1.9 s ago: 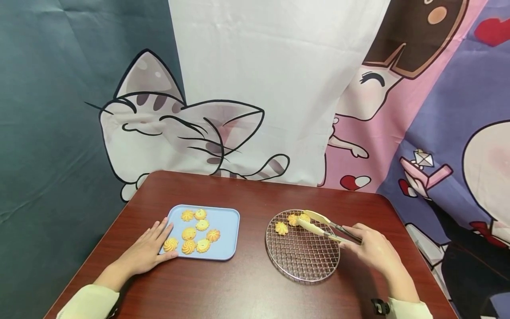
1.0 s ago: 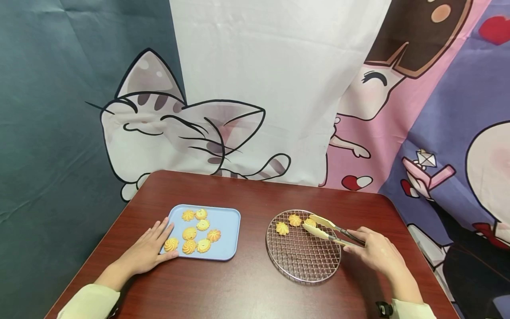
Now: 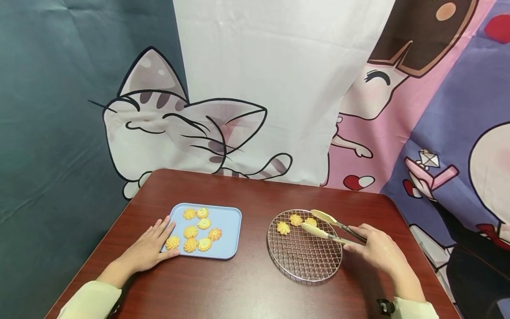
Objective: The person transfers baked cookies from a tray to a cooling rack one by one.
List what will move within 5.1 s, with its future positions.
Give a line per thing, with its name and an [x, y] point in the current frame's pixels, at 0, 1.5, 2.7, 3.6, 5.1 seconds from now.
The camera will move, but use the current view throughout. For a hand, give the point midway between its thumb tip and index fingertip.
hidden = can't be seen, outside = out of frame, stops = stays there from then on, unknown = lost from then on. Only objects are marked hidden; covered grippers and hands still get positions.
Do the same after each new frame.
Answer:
metal tongs with cream tips: [335, 231] [274, 229] [248, 230] [245, 230] [280, 231]
orange-brown swirl cookie: [215, 234] [215, 234] [215, 234] [215, 232] [249, 226]
right hand: [346, 239] [283, 233] [255, 234] [252, 232] [293, 235]

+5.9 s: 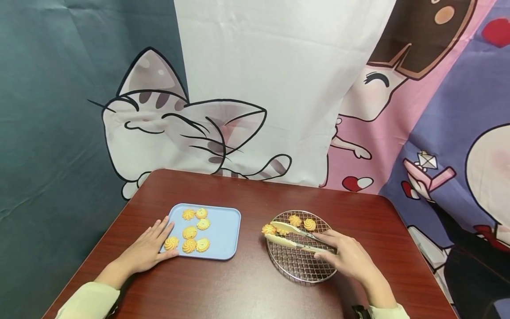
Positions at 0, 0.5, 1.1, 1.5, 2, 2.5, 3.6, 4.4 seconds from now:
metal tongs with cream tips: [300, 240] [307, 246] [308, 248] [309, 249] [309, 249] [296, 244] [253, 237] [233, 240]
orange-brown swirl cookie: [269, 230] [276, 234] [277, 238] stops
right hand: [314, 247] [321, 252] [322, 254] [321, 255] [323, 254] [307, 249] [261, 240] [244, 242]

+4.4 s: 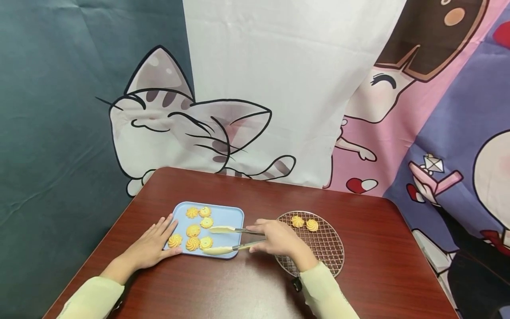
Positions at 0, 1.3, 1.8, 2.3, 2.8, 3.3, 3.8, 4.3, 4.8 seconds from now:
metal tongs with cream tips: [237, 239] [230, 239] [229, 240] [241, 235] [254, 236] [271, 236] [294, 239] [312, 242] [323, 243]
pale yellow speckled cookie: [206, 243] [206, 243] [205, 242] [216, 235] [227, 234] [244, 232] [267, 231] [285, 232] [297, 233]
right hand: [247, 241] [238, 241] [240, 243] [250, 238] [264, 240] [281, 241] [307, 245] [325, 250] [337, 252]

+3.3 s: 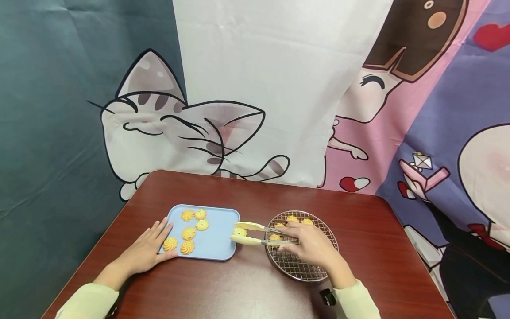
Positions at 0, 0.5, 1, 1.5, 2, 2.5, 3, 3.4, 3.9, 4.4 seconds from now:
metal tongs with cream tips: [266, 236] [289, 238] [307, 241] [318, 242] [320, 242] [319, 244] [319, 244] [318, 244] [296, 241] [272, 237]
pale yellow speckled cookie: [240, 233] [263, 231] [280, 232] [292, 232] stops
right hand: [277, 241] [303, 243] [320, 248] [332, 250] [334, 250] [333, 252] [332, 252] [331, 251] [307, 247] [282, 245]

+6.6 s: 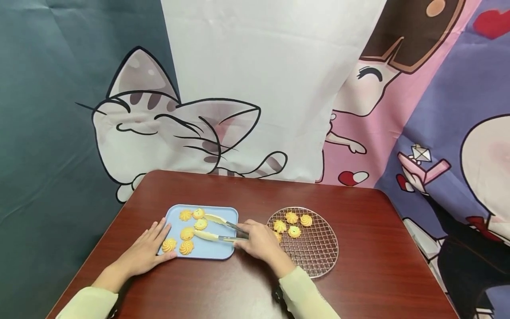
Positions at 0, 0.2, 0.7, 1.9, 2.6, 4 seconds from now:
metal tongs with cream tips: [226, 231] [225, 231] [226, 232] [242, 236] [269, 241] [329, 252]
pale yellow speckled cookie: [201, 224] [201, 224] [203, 226] [215, 228] [244, 228] [301, 232]
right hand: [233, 235] [232, 235] [233, 236] [250, 242] [281, 249] [339, 264]

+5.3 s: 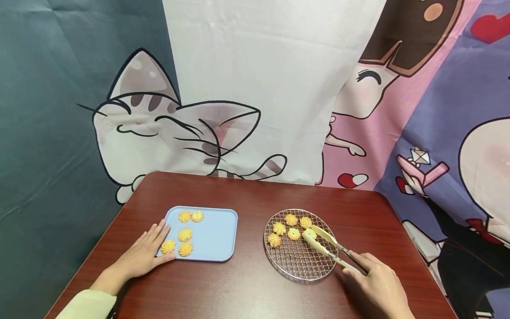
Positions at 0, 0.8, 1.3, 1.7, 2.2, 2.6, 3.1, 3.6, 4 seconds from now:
metal tongs with cream tips: [337, 253] [335, 253] [335, 252] [329, 249] [305, 244] [286, 240] [266, 235] [250, 232] [238, 233]
right hand: [347, 263] [344, 261] [344, 262] [338, 256] [314, 250] [293, 245] [273, 239] [258, 237] [245, 236]

